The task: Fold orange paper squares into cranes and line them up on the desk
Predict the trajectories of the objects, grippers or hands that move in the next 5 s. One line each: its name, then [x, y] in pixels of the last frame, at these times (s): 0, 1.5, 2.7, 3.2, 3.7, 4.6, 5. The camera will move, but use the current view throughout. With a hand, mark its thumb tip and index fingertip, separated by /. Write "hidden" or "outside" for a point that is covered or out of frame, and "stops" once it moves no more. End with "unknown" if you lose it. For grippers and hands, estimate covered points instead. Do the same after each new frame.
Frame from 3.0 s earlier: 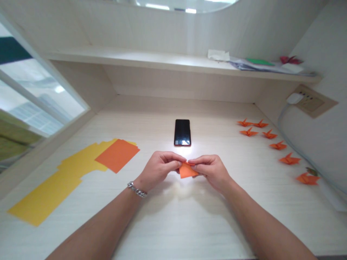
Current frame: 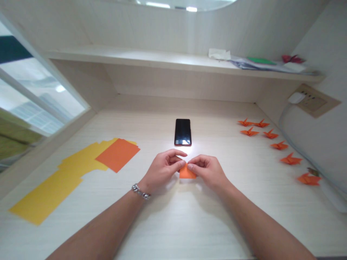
left hand: [187, 163]/[187, 157] [187, 163]/[191, 160] [187, 159]/[188, 162] [188, 161]/[188, 165] stops

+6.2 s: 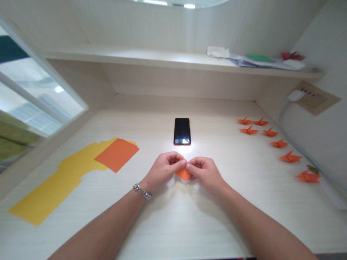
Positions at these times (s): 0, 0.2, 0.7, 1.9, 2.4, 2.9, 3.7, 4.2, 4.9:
folded orange origami paper: [184, 173] [182, 171] [182, 169] [185, 171] [180, 159] [187, 175] [183, 159] [185, 163] [185, 169]
left hand: [187, 160]/[185, 166] [186, 159]/[186, 166] [184, 156]/[183, 162] [186, 158]/[186, 163] [178, 150]/[179, 152] [182, 170]/[186, 175] [185, 158]/[185, 157] [191, 167]/[187, 162] [187, 167]/[184, 163]
right hand: [184, 165]/[186, 170] [184, 166]/[185, 170] [186, 168]/[187, 173] [190, 167]/[189, 172] [190, 160]/[188, 162] [193, 168]/[191, 173] [188, 162]/[188, 166] [190, 161]/[192, 160] [190, 165]/[191, 163]

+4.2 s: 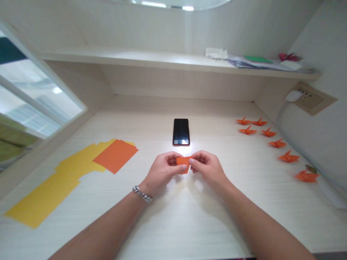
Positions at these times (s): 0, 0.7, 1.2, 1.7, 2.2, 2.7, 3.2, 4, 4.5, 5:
folded orange origami paper: [183, 163] [183, 170] [184, 169] [184, 168] [184, 168] [184, 168] [183, 174] [185, 169] stops
left hand: [189, 168]/[186, 162] [186, 167]/[183, 164] [185, 165]/[185, 165] [183, 166]/[183, 170] [183, 168]/[183, 173] [184, 167]/[183, 171] [187, 170]/[188, 171] [186, 164]/[187, 164] [188, 163]/[189, 164] [188, 166]/[188, 161]
right hand: [189, 162]/[190, 161] [189, 166]/[189, 164] [190, 166]/[189, 162] [191, 166]/[191, 162] [193, 166]/[193, 163] [192, 165]/[194, 162] [187, 168]/[187, 168] [188, 165]/[188, 166] stops

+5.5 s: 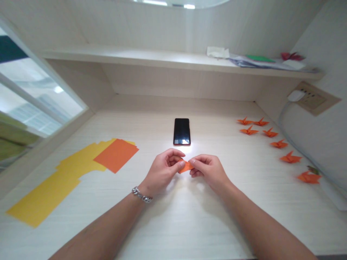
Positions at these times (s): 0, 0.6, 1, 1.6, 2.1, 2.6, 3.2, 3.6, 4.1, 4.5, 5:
folded orange origami paper: [185, 166] [185, 166] [182, 165] [182, 164] [182, 164] [183, 167] [184, 169] [185, 171] [182, 162] [184, 171] [195, 170]
left hand: [188, 163]/[185, 157] [186, 163]/[185, 158] [189, 162]/[185, 159] [185, 160]/[181, 156] [187, 162]/[183, 157] [183, 159]/[186, 153] [188, 167]/[187, 172] [188, 168]/[188, 173] [181, 159]/[181, 165] [187, 170]/[189, 176] [181, 167]/[186, 168]
right hand: [189, 162]/[189, 164] [189, 164]/[188, 162] [189, 163]/[188, 160] [191, 162]/[191, 168] [189, 164]/[189, 169] [190, 167]/[191, 172] [192, 170]/[188, 172] [192, 171]/[190, 175] [193, 162]/[191, 165] [192, 170]/[191, 173] [203, 163]/[206, 167]

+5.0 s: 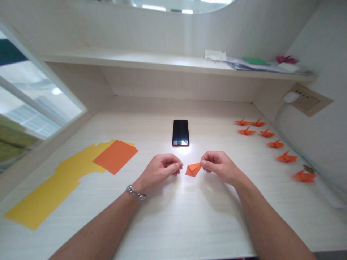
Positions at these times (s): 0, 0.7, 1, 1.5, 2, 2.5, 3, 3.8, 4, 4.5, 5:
folded orange origami paper: [194, 170] [187, 157] [187, 158] [186, 160] [182, 159] [181, 156] [181, 154] [186, 156] [185, 157] [184, 157] [179, 153]
left hand: [180, 167]/[184, 168] [186, 160]/[187, 163] [186, 158]/[186, 163] [185, 159]/[185, 161] [181, 157]/[181, 158] [179, 154]/[180, 154] [177, 153]/[181, 154] [184, 164]/[185, 149] [184, 164]/[185, 149] [184, 163]/[186, 152] [178, 155]/[181, 154]
right hand: [201, 163]/[204, 167] [186, 165]/[190, 151] [193, 157]/[189, 156] [188, 157]/[188, 158] [186, 153]/[183, 153] [188, 154]/[183, 151] [182, 159]/[180, 155] [184, 154]/[181, 159] [187, 150]/[180, 157] [190, 149]/[185, 154] [187, 154]/[184, 154]

